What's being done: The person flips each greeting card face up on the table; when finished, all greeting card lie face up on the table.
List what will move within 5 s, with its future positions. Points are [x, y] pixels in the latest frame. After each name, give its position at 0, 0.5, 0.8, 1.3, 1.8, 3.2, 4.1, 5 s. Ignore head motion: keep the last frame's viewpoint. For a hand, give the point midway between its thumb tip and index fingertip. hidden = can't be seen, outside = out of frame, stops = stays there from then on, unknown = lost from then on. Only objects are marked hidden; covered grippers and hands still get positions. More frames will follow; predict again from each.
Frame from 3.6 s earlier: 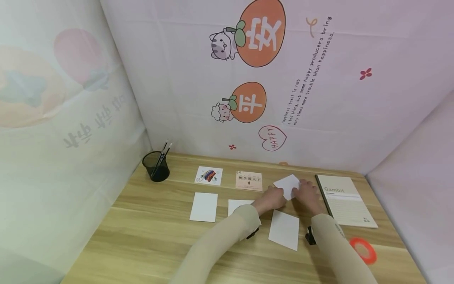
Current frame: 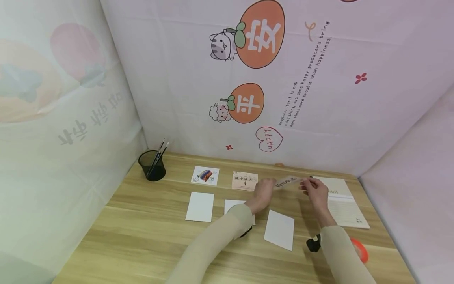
left hand: [278, 187] [276, 185] [277, 182] [275, 178] [272, 176] [277, 195] [276, 193] [281, 224]
right hand: [310, 179] [308, 180] [307, 180] [304, 184] [299, 188] [301, 194] [304, 195] [297, 206]

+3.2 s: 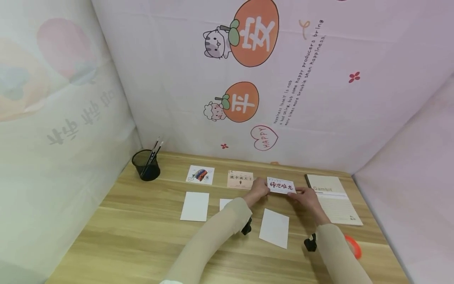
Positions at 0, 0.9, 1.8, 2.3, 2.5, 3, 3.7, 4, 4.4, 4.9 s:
left hand: [272, 194] [271, 192] [276, 222] [278, 237] [278, 238] [277, 240] [276, 238] [279, 237] stops
right hand: [296, 192] [299, 193] [291, 204] [288, 211] [287, 212] [287, 217] stops

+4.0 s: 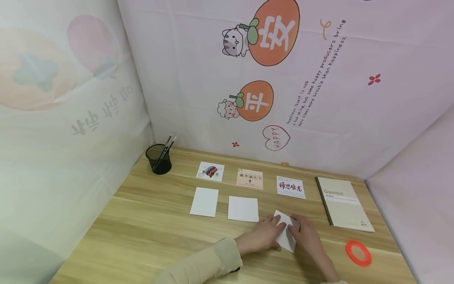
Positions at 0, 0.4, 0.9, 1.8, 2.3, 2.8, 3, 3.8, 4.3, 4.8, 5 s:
white Happy Birthday script card: [286, 231] [285, 231] [286, 232] [290, 232] [290, 224] [288, 217] [288, 216] [286, 212] [286, 215] [283, 223] [281, 231]
left hand: [287, 237] [289, 236] [289, 236] [285, 238] [279, 229] [277, 218] [277, 215] [280, 206] [278, 211] [276, 209] [274, 219]
right hand: [295, 221] [295, 221] [296, 221] [304, 221] [305, 220] [305, 218] [305, 217] [303, 216] [303, 218] [300, 222] [297, 225]

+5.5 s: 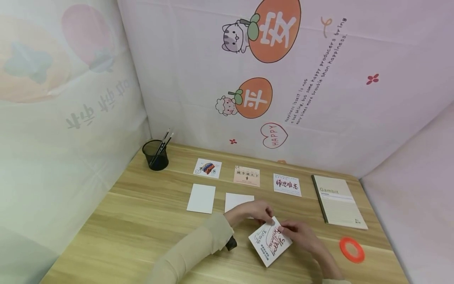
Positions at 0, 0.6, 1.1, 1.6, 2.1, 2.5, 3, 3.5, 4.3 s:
white Happy Birthday script card: [271, 241] [274, 230] [277, 208] [283, 210] [287, 213] stops
left hand: [276, 224] [278, 210] [275, 192] [273, 200] [277, 216] [276, 217] [279, 216] [281, 213] [266, 201]
right hand: [282, 228] [287, 221] [288, 225] [301, 215] [306, 210] [306, 212] [306, 212] [306, 212] [300, 208]

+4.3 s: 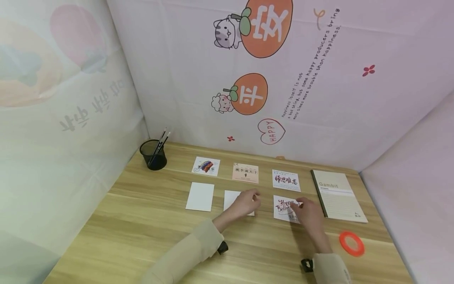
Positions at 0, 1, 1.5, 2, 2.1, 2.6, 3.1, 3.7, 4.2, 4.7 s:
left hand: [264, 198] [240, 208] [241, 208] [241, 210] [241, 210] [240, 211] [238, 214] [240, 207] [241, 200] [242, 195]
right hand: [298, 203] [258, 202] [253, 201] [257, 201] [258, 201] stops

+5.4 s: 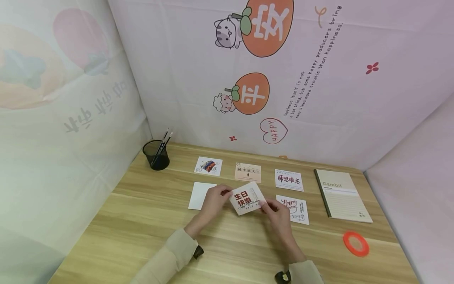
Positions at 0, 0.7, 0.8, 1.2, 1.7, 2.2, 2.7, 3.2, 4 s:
left hand: [237, 192] [237, 195] [236, 196] [235, 195] [239, 203] [243, 206] [237, 204] [208, 198] [204, 198]
right hand: [264, 202] [266, 200] [264, 200] [263, 204] [262, 207] [263, 210] [262, 206] [243, 203] [219, 201]

